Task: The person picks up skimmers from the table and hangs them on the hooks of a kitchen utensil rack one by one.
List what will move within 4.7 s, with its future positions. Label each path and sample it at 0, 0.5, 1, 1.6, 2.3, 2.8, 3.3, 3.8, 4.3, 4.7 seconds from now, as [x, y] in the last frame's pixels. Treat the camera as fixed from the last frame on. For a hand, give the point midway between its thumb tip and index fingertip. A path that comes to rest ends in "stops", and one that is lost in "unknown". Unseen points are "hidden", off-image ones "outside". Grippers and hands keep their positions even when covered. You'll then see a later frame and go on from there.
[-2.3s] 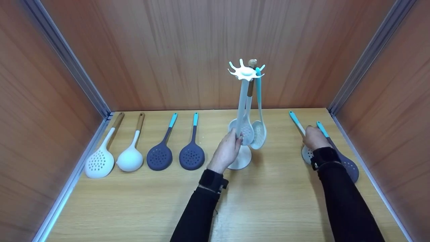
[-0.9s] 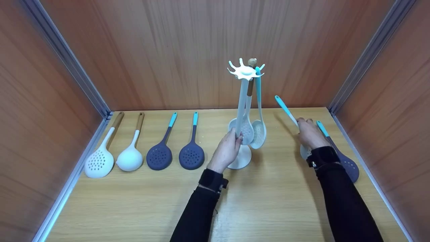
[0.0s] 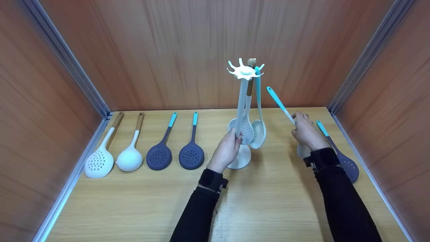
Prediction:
light gray skimmer with turquoise handle: [294, 122] [293, 120] [292, 118] [292, 115] [292, 113] [293, 112] [292, 111] [292, 111] stops
right hand: [290, 124] [289, 121] [289, 119] stops

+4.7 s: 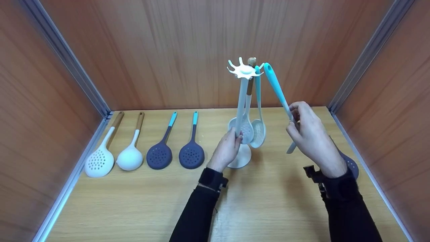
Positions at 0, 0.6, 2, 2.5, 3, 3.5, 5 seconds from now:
light gray skimmer with turquoise handle: [289, 112] [287, 115] [276, 116] [270, 115] [265, 115] [262, 114] [262, 114]
right hand: [288, 116] [285, 117] [275, 122] [269, 122] [264, 122] [260, 123] [275, 117]

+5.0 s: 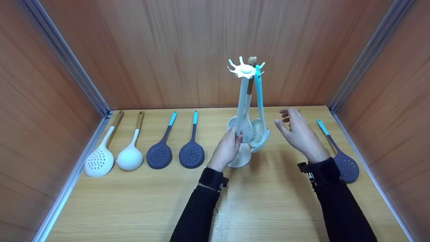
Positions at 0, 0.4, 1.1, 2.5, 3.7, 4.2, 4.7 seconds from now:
right hand: [275, 116] [282, 115] [291, 117] [311, 125] [316, 135] stops

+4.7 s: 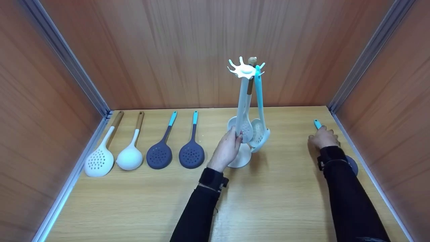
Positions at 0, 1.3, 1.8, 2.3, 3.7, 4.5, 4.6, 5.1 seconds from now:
dark gray skimmer with turquoise handle: [335, 149] [324, 141] [321, 136] [320, 132] [309, 121] [304, 114] stops
right hand: [316, 133] [310, 130] [310, 125] [308, 122] [299, 110] [296, 106] stops

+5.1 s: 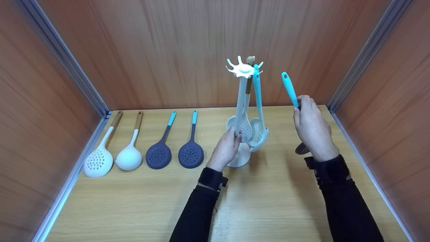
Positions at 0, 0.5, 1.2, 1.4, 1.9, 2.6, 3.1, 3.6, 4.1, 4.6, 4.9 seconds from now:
dark gray skimmer with turquoise handle: [300, 112] [298, 112] [296, 112] [294, 112] [291, 113] [282, 113] [276, 113] [271, 114] [269, 114] stops
right hand: [294, 104] [291, 104] [289, 106] [289, 107] [286, 107] [277, 107] [271, 109] [265, 110] [263, 109] stops

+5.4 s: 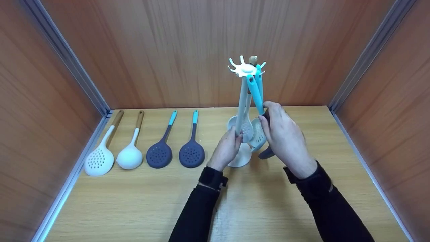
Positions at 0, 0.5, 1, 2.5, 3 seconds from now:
dark gray skimmer with turquoise handle: [263, 116] [259, 116] [254, 116] [250, 115] [250, 115]
right hand: [259, 112] [254, 114] [249, 116] [261, 116] [267, 116]

